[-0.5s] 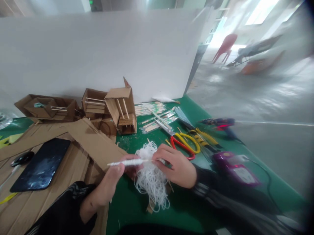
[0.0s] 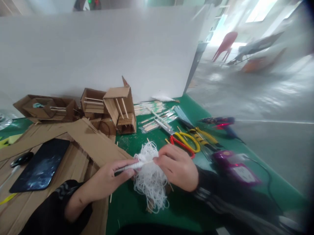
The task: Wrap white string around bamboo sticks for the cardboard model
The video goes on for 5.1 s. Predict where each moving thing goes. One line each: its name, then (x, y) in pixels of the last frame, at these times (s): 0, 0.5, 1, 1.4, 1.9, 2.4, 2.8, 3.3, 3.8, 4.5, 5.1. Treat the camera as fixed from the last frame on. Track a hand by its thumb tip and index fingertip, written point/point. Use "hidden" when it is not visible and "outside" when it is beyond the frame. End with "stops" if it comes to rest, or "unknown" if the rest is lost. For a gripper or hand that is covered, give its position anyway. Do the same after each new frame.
bamboo stick wrapped in white string: (138, 165) (134, 157) (132, 160) (132, 159) (143, 154) (134, 137) (131, 140) (132, 141) (128, 138) (133, 143) (135, 145)
tangled bundle of white string: (150, 178) (148, 178) (146, 176) (146, 176) (156, 179) (156, 160) (155, 155) (152, 156) (152, 155) (152, 158) (151, 159)
left hand: (132, 169)/(139, 161) (132, 163)/(136, 162) (133, 166)/(134, 172) (133, 164)/(135, 172) (148, 168)/(141, 164) (145, 149)/(135, 149) (144, 151)/(134, 152) (143, 154)/(136, 154) (143, 152)/(133, 150) (143, 157)/(135, 155) (142, 159)/(139, 157)
right hand: (158, 159)/(157, 166) (146, 167)/(152, 159) (151, 169)/(148, 155) (148, 170)/(145, 167) (155, 163)/(150, 161) (161, 156)/(162, 158) (163, 156)/(159, 150) (160, 159)/(155, 159) (164, 161)/(159, 160) (162, 160)/(162, 162) (152, 165)/(151, 162)

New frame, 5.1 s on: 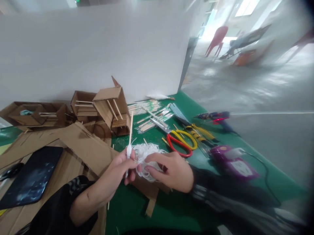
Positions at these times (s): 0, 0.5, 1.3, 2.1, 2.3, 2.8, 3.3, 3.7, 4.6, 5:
bamboo stick wrapped in white string: (130, 148) (131, 145) (132, 144) (132, 150) (136, 158) (125, 146) (127, 149) (128, 147) (136, 149) (163, 130)
tangled bundle of white string: (147, 161) (146, 160) (146, 164) (146, 169) (147, 173) (149, 171) (152, 172) (150, 170) (148, 160) (133, 151)
left hand: (137, 162)/(134, 159) (136, 149)/(137, 158) (136, 154)/(140, 150) (134, 158)/(136, 156) (133, 160)/(138, 158) (136, 154)/(138, 153) (146, 165)/(144, 152) (143, 160)/(140, 159) (126, 150)/(129, 151) (101, 142)/(99, 152)
right hand: (148, 167)/(147, 164) (153, 161)/(149, 162) (155, 170)/(156, 173) (151, 164)/(158, 163) (149, 166)/(155, 165) (148, 160)/(153, 162) (148, 160)/(150, 162) (149, 163)/(148, 165) (160, 150)/(163, 151) (184, 133)/(189, 136)

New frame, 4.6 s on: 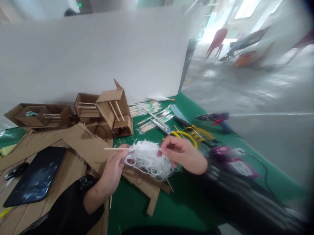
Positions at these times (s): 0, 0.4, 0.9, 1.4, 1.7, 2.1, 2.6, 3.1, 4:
bamboo stick wrapped in white string: (137, 149) (163, 131) (144, 153) (128, 148) (125, 149) (150, 151) (148, 153) (145, 146) (145, 143)
tangled bundle of white string: (149, 159) (135, 152) (139, 151) stops
left hand: (128, 150)/(131, 151) (103, 143)/(102, 152) (153, 167)/(152, 144) (144, 146)/(145, 151) (142, 146)/(142, 148) (148, 159)/(148, 156) (140, 165)/(140, 168) (137, 151)/(140, 166) (141, 150)/(133, 164)
right hand: (161, 150)/(164, 151) (184, 134)/(189, 136) (170, 153)/(173, 154) (162, 159)/(165, 159) (156, 181)/(156, 182) (172, 148)/(170, 133) (171, 147)/(167, 151) (169, 143)/(170, 154) (164, 145)/(163, 148)

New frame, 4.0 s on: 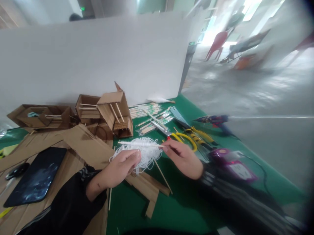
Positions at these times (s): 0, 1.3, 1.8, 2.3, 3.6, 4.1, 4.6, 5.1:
left hand: (140, 152)/(133, 166) (134, 143)/(137, 154) (134, 142)/(136, 152) (133, 141)/(132, 153) (135, 142)/(136, 141) (134, 141)/(137, 142) (136, 142)/(137, 142) (136, 141)/(138, 139)
right hand: (163, 147)/(162, 150) (162, 153)/(161, 159) (162, 154)/(161, 159) (162, 152)/(160, 156) (166, 148)/(164, 153) (166, 148)/(167, 154) (166, 147)/(165, 150) (165, 149)/(164, 151)

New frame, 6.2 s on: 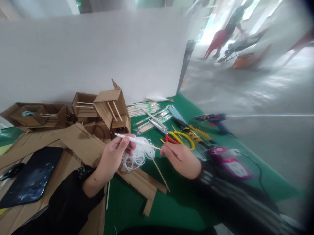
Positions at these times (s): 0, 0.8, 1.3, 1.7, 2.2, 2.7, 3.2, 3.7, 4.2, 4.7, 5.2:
bamboo stick wrapped in white string: (142, 143) (139, 143) (138, 142) (140, 143) (139, 142) (137, 143) (136, 143) (134, 144) (135, 144) (135, 145) (139, 151)
left hand: (128, 138)/(134, 137) (131, 140)/(135, 138) (133, 141)/(136, 139) (133, 142)/(136, 139) (133, 140)/(136, 139) (132, 140)/(136, 139) (133, 141)/(137, 140) (133, 140)/(137, 140) (135, 142)/(136, 143) (137, 144)/(136, 143) (142, 153)/(140, 149)
right hand: (163, 148)/(161, 155) (162, 146)/(161, 153) (162, 147)/(160, 155) (162, 147)/(161, 150) (161, 147)/(160, 151) (159, 149)/(156, 153) (159, 148)/(156, 155) (158, 147)/(155, 155) (158, 148)/(158, 150) (156, 149)/(156, 153) (153, 156)/(151, 154)

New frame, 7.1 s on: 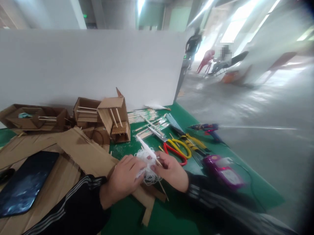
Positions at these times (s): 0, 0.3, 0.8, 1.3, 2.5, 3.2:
bamboo stick wrapped in white string: (152, 154) (153, 152) (148, 161) (150, 156) (152, 151) (148, 158)
tangled bundle of white string: (148, 168) (148, 167) (146, 170) (146, 174) (147, 173) (144, 174)
left hand: (144, 171)/(145, 169) (143, 169)/(145, 166) (144, 173)/(144, 169) (141, 174)/(140, 172) (143, 169)/(143, 164) (138, 162)/(138, 168)
right hand: (150, 167)/(150, 161) (151, 164)/(151, 160) (150, 171)/(156, 173) (153, 168)/(160, 171) (153, 169)/(158, 168) (146, 176)/(150, 166)

